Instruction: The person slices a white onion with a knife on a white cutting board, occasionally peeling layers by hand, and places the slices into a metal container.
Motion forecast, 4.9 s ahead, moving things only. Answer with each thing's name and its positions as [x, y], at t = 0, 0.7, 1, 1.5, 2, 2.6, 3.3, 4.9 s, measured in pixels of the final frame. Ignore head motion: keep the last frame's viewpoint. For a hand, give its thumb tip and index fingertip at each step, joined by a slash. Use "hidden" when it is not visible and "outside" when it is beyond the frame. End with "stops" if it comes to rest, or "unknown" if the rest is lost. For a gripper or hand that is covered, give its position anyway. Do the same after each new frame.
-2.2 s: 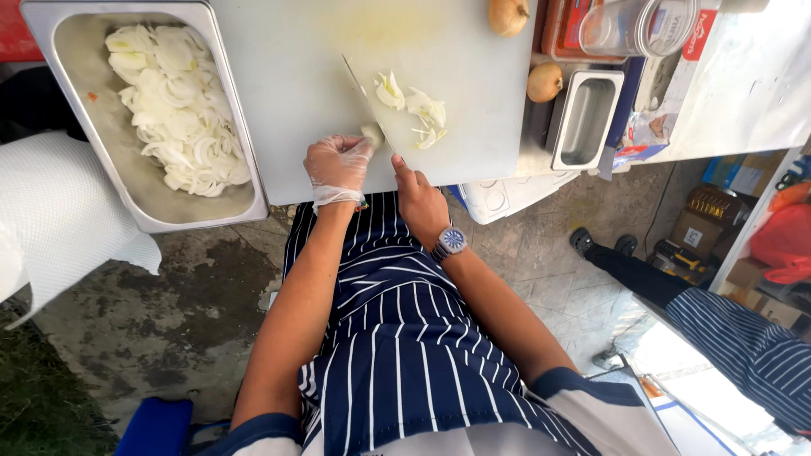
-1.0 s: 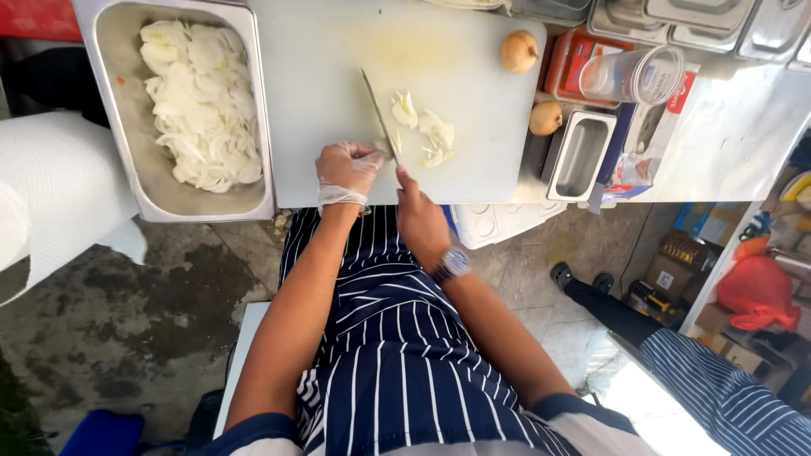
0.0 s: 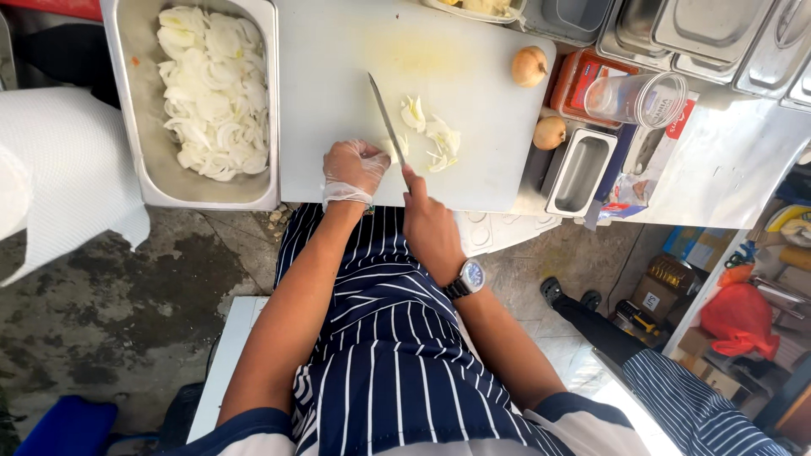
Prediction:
black-handled kitchen knife: [393, 137] [384, 133] [379, 127] [379, 129] [382, 141] [409, 149] [509, 210] [463, 203]
left hand: [389, 157]/[380, 158] [388, 155]/[379, 155] [383, 156]/[377, 156] [383, 155]/[377, 155] [384, 152]/[377, 153] [363, 151]/[369, 125] [390, 137]/[389, 128] [395, 110]/[400, 105]
right hand: [407, 198]/[409, 170] [403, 195]/[404, 167] [392, 185]/[395, 158] [391, 187]/[394, 162] [398, 204]/[401, 176] [421, 199]/[432, 183] [519, 259]/[527, 238] [478, 255]/[484, 227]

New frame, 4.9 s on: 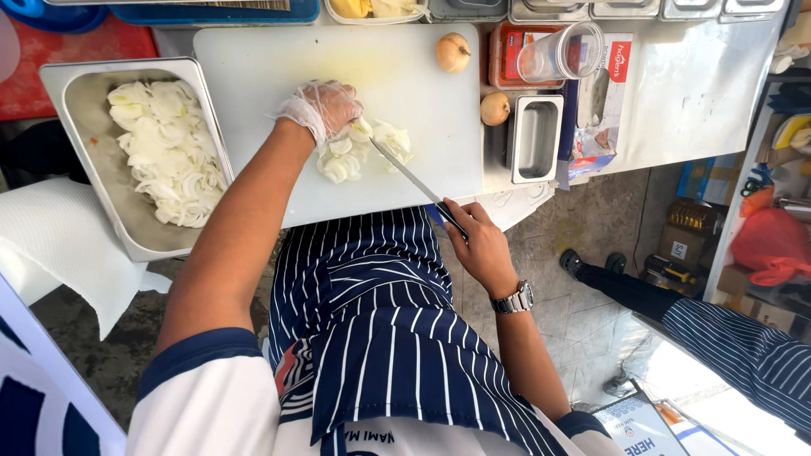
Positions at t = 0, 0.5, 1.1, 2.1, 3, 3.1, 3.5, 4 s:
black-handled kitchen knife: [418, 184] [442, 186] [448, 184] [446, 182] [439, 194] stops
left hand: [345, 124]/[348, 119] [289, 70]/[285, 62] outside outside [377, 172]/[371, 155] [374, 168]/[374, 155] [332, 104]/[320, 97] outside
right hand: [446, 225]/[445, 198] [464, 223]/[466, 199] [465, 223]/[469, 201] [455, 220]/[459, 200] [450, 231]/[453, 212] stops

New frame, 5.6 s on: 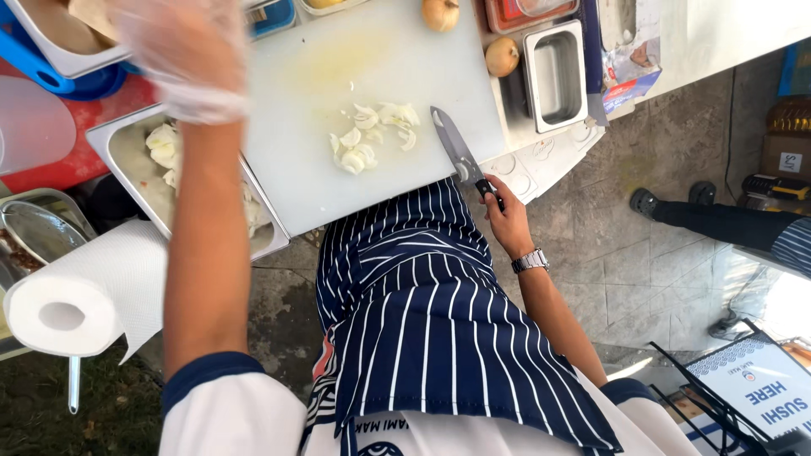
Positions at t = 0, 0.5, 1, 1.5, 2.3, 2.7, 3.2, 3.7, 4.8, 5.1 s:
small bunch of white onion slices: [371, 134] [396, 122] [392, 128] [397, 129] [382, 133] [382, 133] [382, 133] [401, 132] [367, 131] [367, 131]
left hand: [255, 22]/[239, 11] [387, 126]/[384, 118] [383, 127]/[377, 124] [387, 129]/[384, 121] [370, 125]/[375, 115] [363, 124]/[363, 100] [234, 6]/outside [399, 128]/[397, 121] unknown

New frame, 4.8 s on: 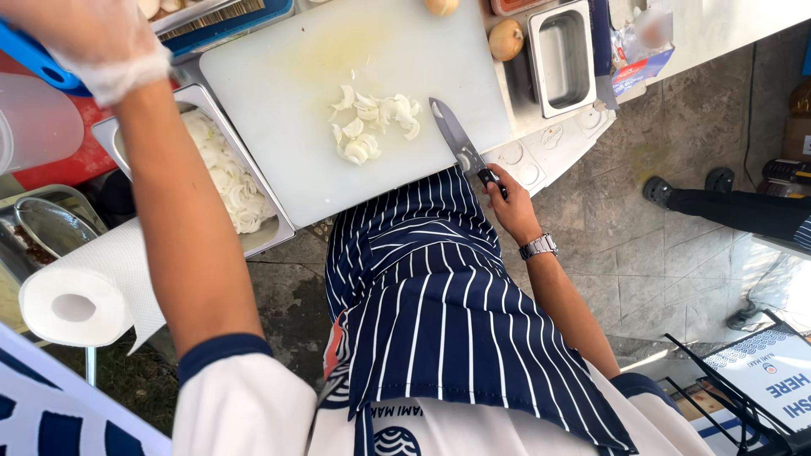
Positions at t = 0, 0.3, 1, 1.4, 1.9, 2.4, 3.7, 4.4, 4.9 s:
black-handled kitchen knife: [464, 148] [463, 148] [447, 139] stops
right hand: [489, 184]/[488, 164] [489, 185]/[487, 165] [476, 174]/[471, 150] [477, 175]/[471, 153] [477, 178]/[471, 156] [477, 177]/[471, 155] stops

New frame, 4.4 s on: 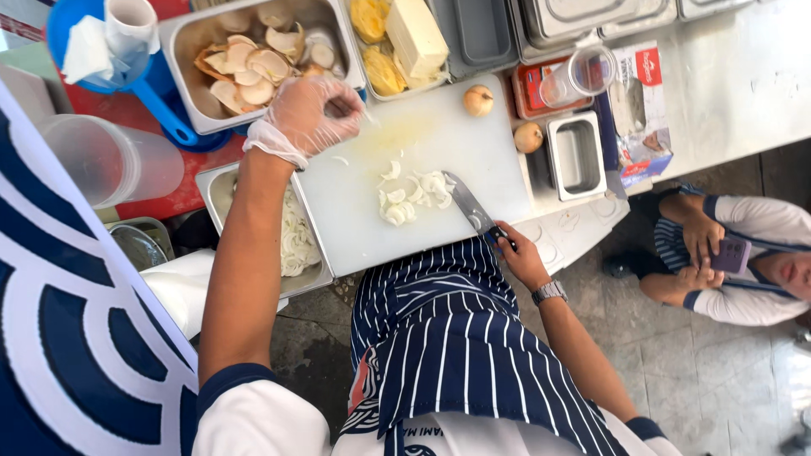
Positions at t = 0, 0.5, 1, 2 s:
black-handled kitchen knife: [478, 213] [477, 214] [477, 212] [422, 144]
left hand: [352, 119]/[352, 108] [278, 65]/[278, 49] [262, 63]/[270, 47] [385, 211]/[386, 190]
right hand: [500, 241]/[496, 221] [499, 240]/[495, 221] [502, 241]/[498, 222] [460, 168]/[445, 151]

